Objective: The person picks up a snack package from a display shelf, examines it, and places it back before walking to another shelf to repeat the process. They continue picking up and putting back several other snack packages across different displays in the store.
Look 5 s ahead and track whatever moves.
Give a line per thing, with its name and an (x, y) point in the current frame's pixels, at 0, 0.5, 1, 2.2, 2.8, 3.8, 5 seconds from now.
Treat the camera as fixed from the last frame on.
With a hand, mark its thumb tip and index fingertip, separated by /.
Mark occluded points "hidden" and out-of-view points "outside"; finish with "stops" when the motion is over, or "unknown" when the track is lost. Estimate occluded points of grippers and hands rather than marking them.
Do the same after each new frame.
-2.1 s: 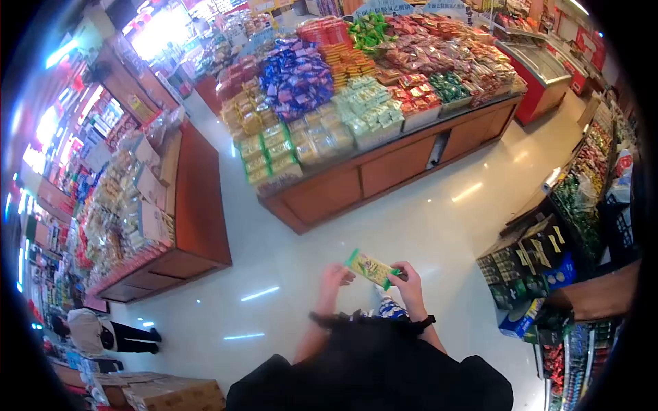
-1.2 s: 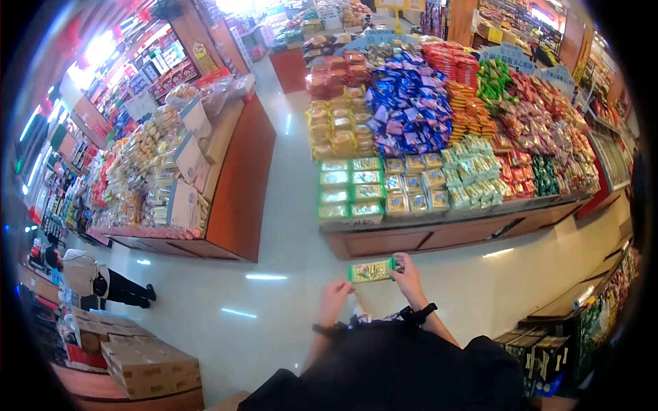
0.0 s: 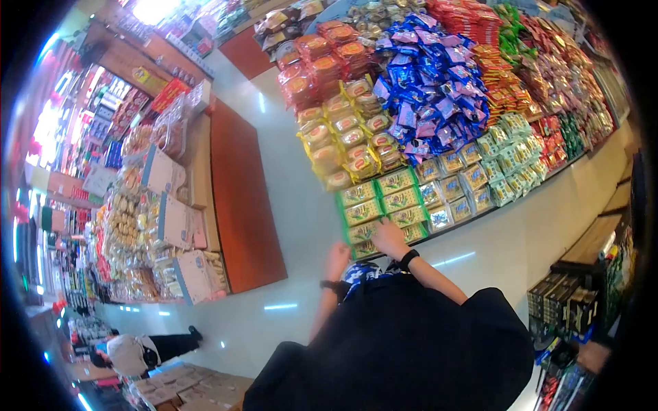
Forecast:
left hand: (348, 247)/(349, 249) (350, 248)/(350, 252) (367, 289)/(363, 288) outside outside outside outside
right hand: (374, 236)/(377, 225) (375, 257)/(381, 250) (377, 337)/(383, 334) outside outside outside outside

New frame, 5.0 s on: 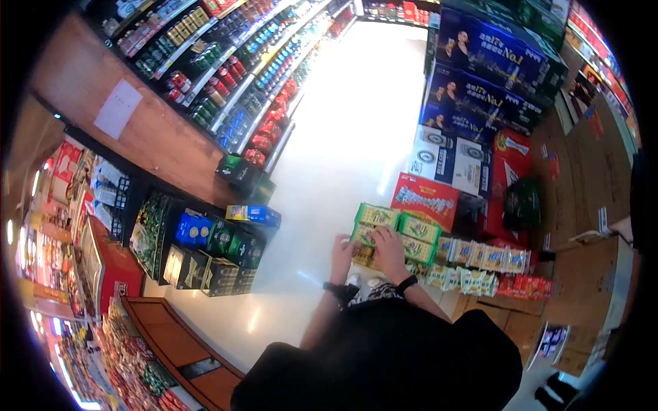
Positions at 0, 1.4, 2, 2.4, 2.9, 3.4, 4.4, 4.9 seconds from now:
green and yellow cracker packet: (367, 236) outside outside outside outside outside outside outside
left hand: (354, 240)/(350, 235) outside outside outside outside outside outside outside
right hand: (380, 248)/(374, 234) outside outside outside outside outside outside outside

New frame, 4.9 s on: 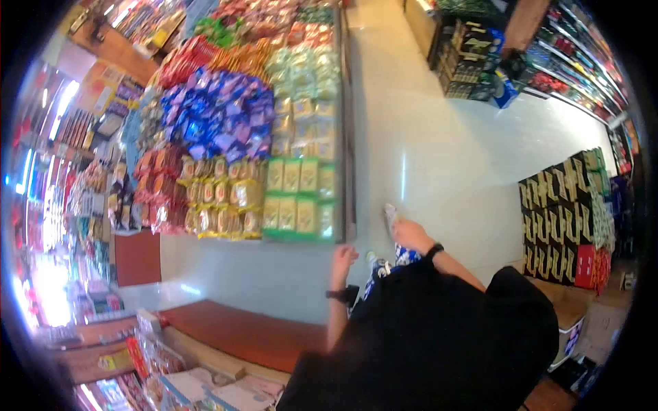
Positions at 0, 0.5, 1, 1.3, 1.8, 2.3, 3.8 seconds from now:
left hand: (351, 249)/(353, 248) (428, 233)/(430, 232) (530, 209)/(528, 211) (539, 195)/(537, 197) (570, 157)/(569, 159) (593, 172)/(594, 174) (607, 174)/(606, 173)
right hand: (395, 236)/(394, 229) (450, 244)/(449, 237) (542, 221)/(541, 218) (559, 207)/(559, 206) (581, 183)/(581, 183) (604, 186)/(605, 186) (609, 189)/(610, 189)

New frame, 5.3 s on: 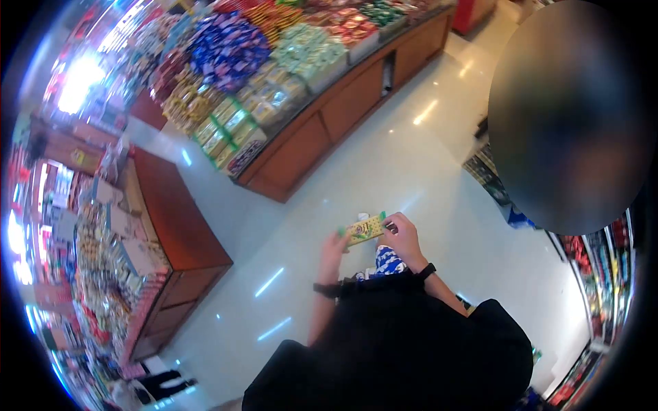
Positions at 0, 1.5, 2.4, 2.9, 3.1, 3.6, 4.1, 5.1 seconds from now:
green and yellow cracker packet: (364, 229) (216, 158) (222, 155) stops
left hand: (349, 234)/(348, 230) (206, 167)/(203, 167) (214, 157)/(212, 158) (214, 158)/(213, 159) (212, 158)/(210, 159) (211, 162)/(211, 163) (209, 160)/(207, 163) (217, 180)/(217, 183)
right hand: (387, 229)/(386, 224) (214, 148)/(214, 145) (220, 140)/(220, 139) (226, 145)/(227, 142) (223, 148)/(224, 143) (219, 144)/(223, 141) (227, 145)/(228, 143) (228, 143)/(228, 144)

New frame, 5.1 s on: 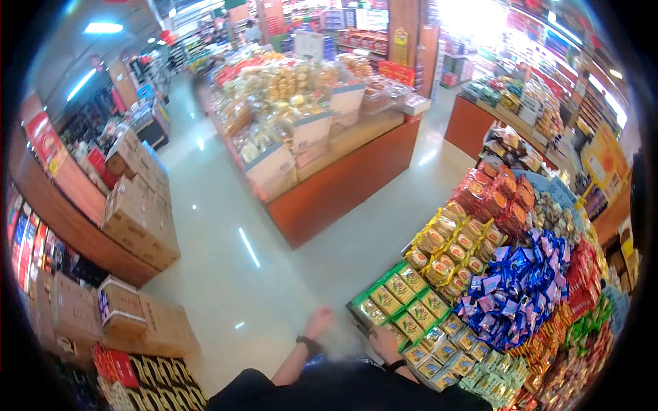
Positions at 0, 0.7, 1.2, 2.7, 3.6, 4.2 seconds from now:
left hand: (332, 314)/(330, 310) (242, 383)/(242, 381) outside unknown
right hand: (372, 335)/(372, 332) (259, 380)/(259, 376) outside unknown

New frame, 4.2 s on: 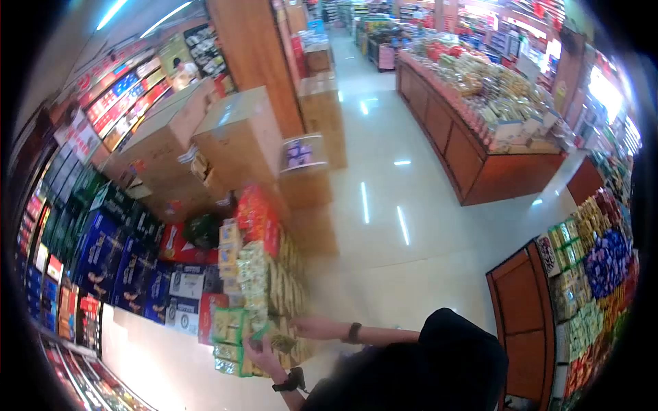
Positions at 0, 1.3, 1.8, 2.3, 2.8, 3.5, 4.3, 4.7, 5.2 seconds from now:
green and yellow cracker packet: (276, 338) (522, 261) (541, 255) (549, 240) (558, 236) (554, 240) (560, 232) stops
left hand: (265, 337)/(253, 333) (523, 250)/(519, 248) (541, 237)/(538, 237) (548, 227)/(547, 227) (560, 224)/(560, 224) (556, 227)/(556, 227) (535, 230)/(532, 231) (494, 265)/(493, 265) (455, 304)/(452, 303)
right hand: (296, 334)/(290, 324) (531, 268)/(530, 267) (547, 266)/(547, 267) (555, 249)/(554, 250) (563, 244)/(562, 247) (560, 250)/(559, 251) (564, 235)/(564, 242) (533, 227)/(531, 229) (472, 266)/(471, 266)

